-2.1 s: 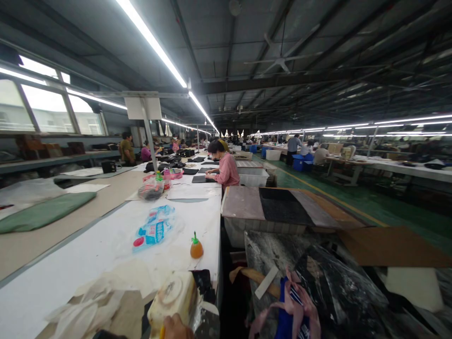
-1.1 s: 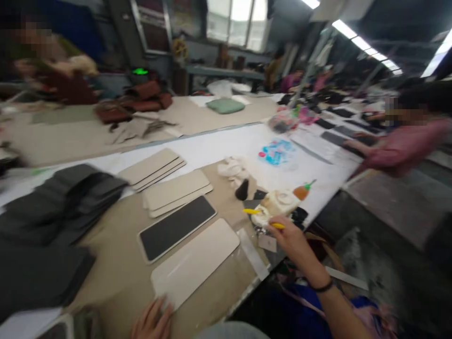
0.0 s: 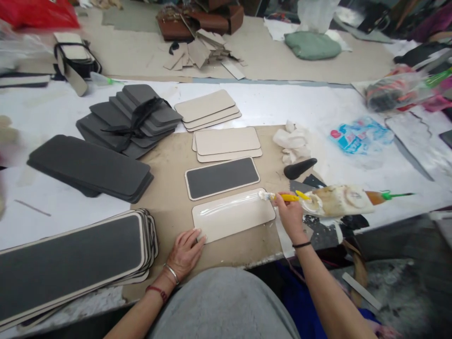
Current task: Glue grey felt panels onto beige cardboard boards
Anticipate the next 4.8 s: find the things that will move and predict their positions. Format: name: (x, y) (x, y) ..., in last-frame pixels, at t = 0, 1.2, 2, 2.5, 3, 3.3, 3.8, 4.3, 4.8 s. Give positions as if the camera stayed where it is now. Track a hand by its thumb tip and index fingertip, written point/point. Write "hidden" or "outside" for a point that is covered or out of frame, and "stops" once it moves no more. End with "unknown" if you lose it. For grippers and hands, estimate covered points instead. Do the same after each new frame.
yellow-handled glue brush: (280, 197) (245, 229) (220, 222) (283, 213) (260, 240) (231, 247) (214, 219) (278, 205) (285, 210)
right hand: (277, 193)/(278, 196) (241, 229)/(242, 228) (219, 221)/(218, 221) (280, 212)/(281, 211) (261, 240)/(255, 234) (232, 247)/(226, 245) (207, 218)/(208, 218) (273, 201)/(276, 203) (284, 207)/(284, 208)

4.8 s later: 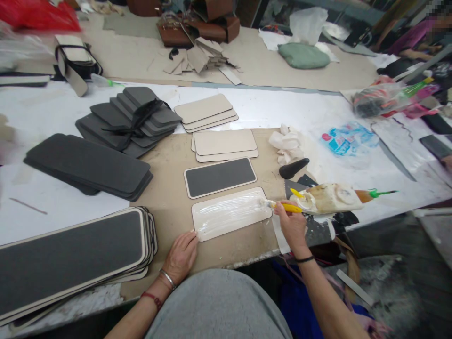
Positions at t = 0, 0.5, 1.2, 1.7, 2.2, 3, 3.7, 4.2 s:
yellow-handled glue brush: (281, 206) (263, 181) (148, 159) (126, 160) (169, 151) (231, 212) (272, 200) (263, 234)
grey felt panel: (88, 162) (88, 162) (88, 162) (80, 166) (124, 147) (200, 189) (255, 180) (225, 206)
grey felt panel: hidden hidden hidden hidden hidden (183, 176) (149, 153) (126, 153)
left hand: (193, 247)/(202, 240) (193, 226)/(197, 220) (193, 219)/(197, 212) unknown
right hand: (280, 203)/(281, 205) (260, 176)/(260, 180) (144, 165)/(155, 162) (130, 167)/(134, 161) (172, 155)/(171, 156) (218, 221)/(221, 195) (269, 199)/(262, 190) (259, 230)/(255, 217)

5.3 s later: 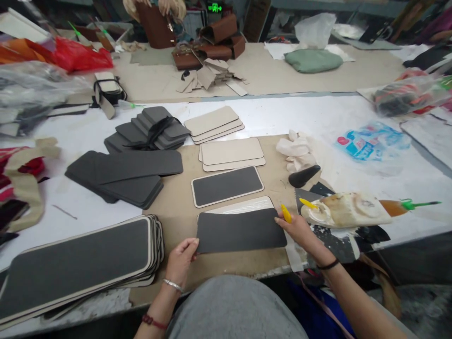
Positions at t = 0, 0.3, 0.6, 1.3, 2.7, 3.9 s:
yellow-handled glue brush: (287, 215) (278, 208) (273, 205) (273, 204) (270, 201) (264, 203)
grey felt panel: (241, 231) (238, 223) (238, 223) (237, 222) (237, 223) (233, 222)
left hand: (200, 240)/(200, 244) (205, 237)/(199, 249) (206, 237)/(202, 249) (205, 238)/(203, 249) (203, 239)/(202, 249) (201, 242)/(213, 229)
right hand: (276, 218)/(276, 218) (273, 208)/(275, 210) (271, 207)/(274, 209) (270, 206)/(274, 208) (269, 207)/(272, 207) (254, 205)/(257, 212)

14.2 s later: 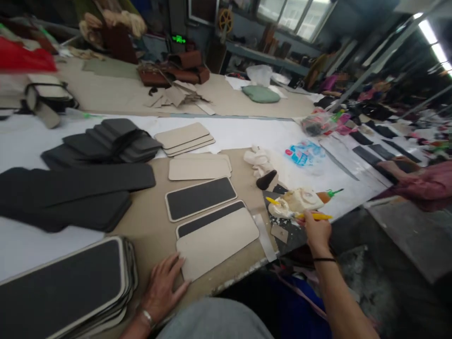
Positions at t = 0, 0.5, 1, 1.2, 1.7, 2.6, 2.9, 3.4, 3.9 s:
yellow-handled glue brush: hidden (220, 240) (238, 226) (259, 217) (247, 243) (209, 266) (246, 237) (271, 235) (265, 226)
left hand: (185, 279)/(185, 260) (184, 283)/(183, 266) stops

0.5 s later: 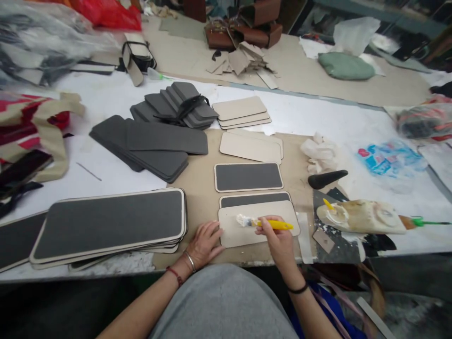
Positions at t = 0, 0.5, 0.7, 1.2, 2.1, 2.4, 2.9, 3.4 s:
yellow-handled glue brush: (267, 224) (285, 218) (312, 217) (292, 238) (251, 243) (291, 231) (322, 241) (319, 229)
right hand: (263, 220)/(264, 220) (282, 214)/(283, 215) (308, 211)/(307, 215) (287, 236)/(284, 233) (248, 240)/(246, 239) (288, 227)/(287, 228) (318, 236)/(316, 237) (310, 227)/(308, 227)

